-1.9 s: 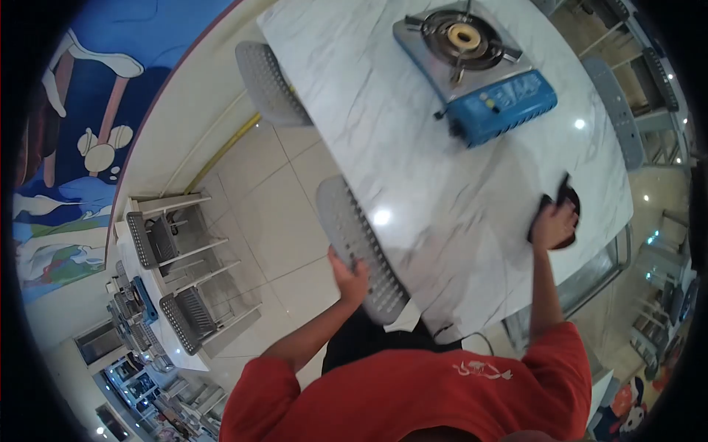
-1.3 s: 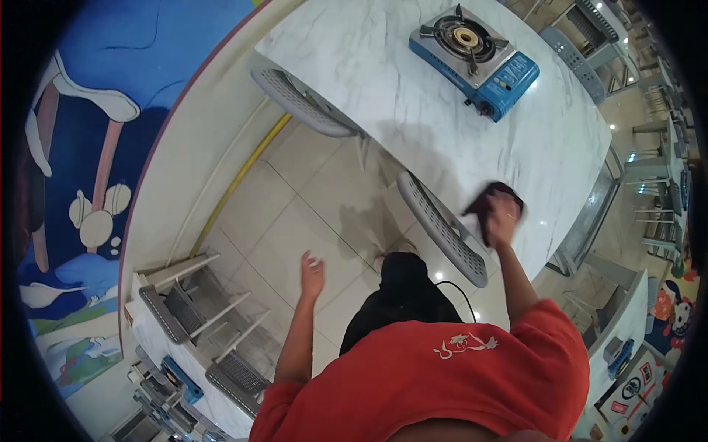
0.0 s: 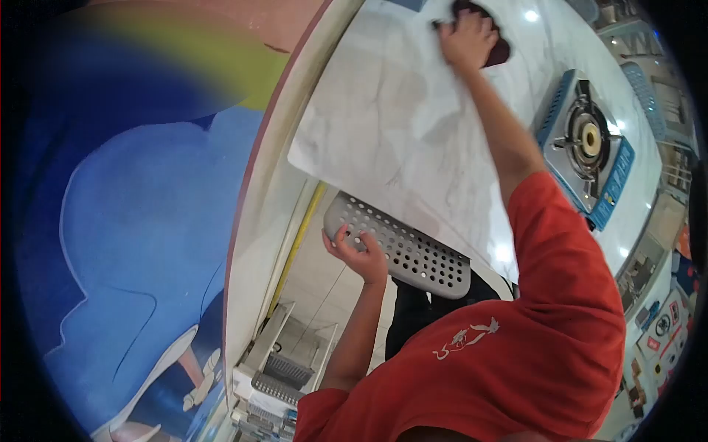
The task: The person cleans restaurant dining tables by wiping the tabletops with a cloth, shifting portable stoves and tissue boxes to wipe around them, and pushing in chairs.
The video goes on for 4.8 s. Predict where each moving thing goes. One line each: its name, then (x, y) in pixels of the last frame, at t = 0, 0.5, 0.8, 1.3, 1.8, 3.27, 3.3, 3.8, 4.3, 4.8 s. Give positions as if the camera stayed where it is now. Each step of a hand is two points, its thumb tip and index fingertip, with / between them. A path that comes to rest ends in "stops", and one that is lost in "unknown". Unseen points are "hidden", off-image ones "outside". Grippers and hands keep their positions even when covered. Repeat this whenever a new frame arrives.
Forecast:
dark maroon cloth: (477, 34) (506, 123) (528, 32) (418, 59) (314, 162) (549, 368) (541, 373) (515, 383) (492, 390) hidden
left hand: (359, 235)/(343, 225) (360, 236)/(345, 226) (361, 236)/(348, 225) (362, 236)/(350, 225) (366, 238)/(354, 227) (439, 288)/(439, 274) (447, 291)/(448, 277) (527, 331)/(525, 319) (565, 323)/(565, 315) (573, 331)/(573, 324)
right hand: (444, 29)/(463, 13) (493, 116)/(509, 101) (518, 20)/(533, 15) (395, 57)/(403, 36) (315, 180)/(299, 166) (550, 369)/(547, 369) (539, 375)/(536, 376) (440, 376)/(436, 374) (494, 395)/(489, 391) (506, 382)/(503, 378)

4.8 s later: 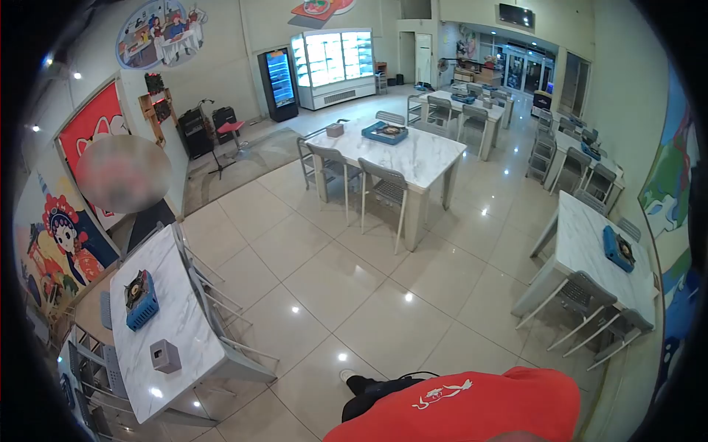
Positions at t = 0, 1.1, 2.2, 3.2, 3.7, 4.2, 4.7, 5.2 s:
dark maroon cloth: hidden (186, 310) (158, 338) (129, 368) (182, 313) (190, 336) (196, 344) (199, 348)
grey tissue box: (165, 356) (165, 356) (149, 388) (155, 389) (149, 375) (152, 361) stops
left hand: (330, 418)/(329, 422) (169, 356)/(158, 361) (155, 381)/(140, 389) (160, 385)/(145, 388) (158, 372)/(141, 373) (167, 352)/(160, 362) (220, 386)/(213, 399) (360, 353)/(373, 358)
right hand: (459, 380)/(461, 381) (182, 303)/(182, 298) (153, 341)/(151, 329) (128, 371)/(125, 369) (182, 314)/(177, 307) (190, 343)/(182, 338) (200, 350)/(190, 349) (201, 352)/(191, 351)

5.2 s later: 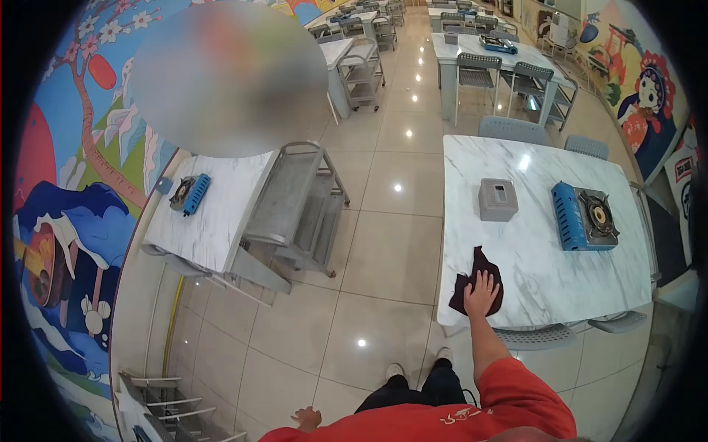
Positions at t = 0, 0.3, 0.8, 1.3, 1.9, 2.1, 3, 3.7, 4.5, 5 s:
dark maroon cloth: (477, 286) (497, 280) (603, 290) (611, 274) (613, 227) (598, 227) (640, 253) (632, 352) outside (605, 432)
blue portable gas stove: (584, 217) (584, 217) (584, 217) (584, 217) (586, 223) (577, 244) (577, 217) stops
left hand: (326, 407)/(315, 406) (372, 381)/(360, 377) (470, 333)/(466, 335) (501, 317)/(492, 311) (570, 246)/(565, 248) (554, 262)/(543, 263) (557, 230)/(549, 232) (637, 246)/(629, 248) unknown
right hand: (470, 286)/(481, 271) (493, 282)/(498, 267) (600, 289)/(608, 281) (609, 273)/(615, 266) (610, 225)/(613, 216) (592, 228)/(592, 216) (640, 254)/(643, 247) (584, 432)/(579, 439) outside (609, 432)/(602, 437)

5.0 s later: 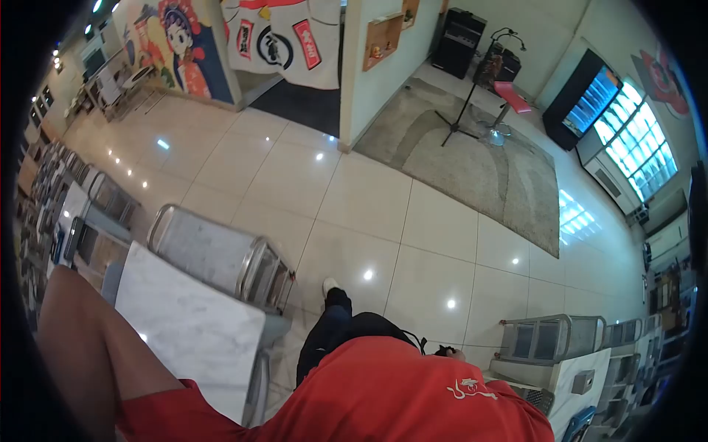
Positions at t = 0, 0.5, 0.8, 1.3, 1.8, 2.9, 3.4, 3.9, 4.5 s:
dark maroon cloth: (445, 352) (423, 271) (393, 203) (355, 123) (275, 116) (148, 141) (84, 178) (71, 202) (71, 197)
right hand: (449, 349)/(450, 353) (428, 259)/(431, 266) (408, 243)/(412, 250) (351, 116)/(355, 118) (272, 113)/(278, 115) (141, 140)/(145, 141) (81, 174)/(83, 176) (71, 198)/(70, 194) (71, 197)/(70, 194)

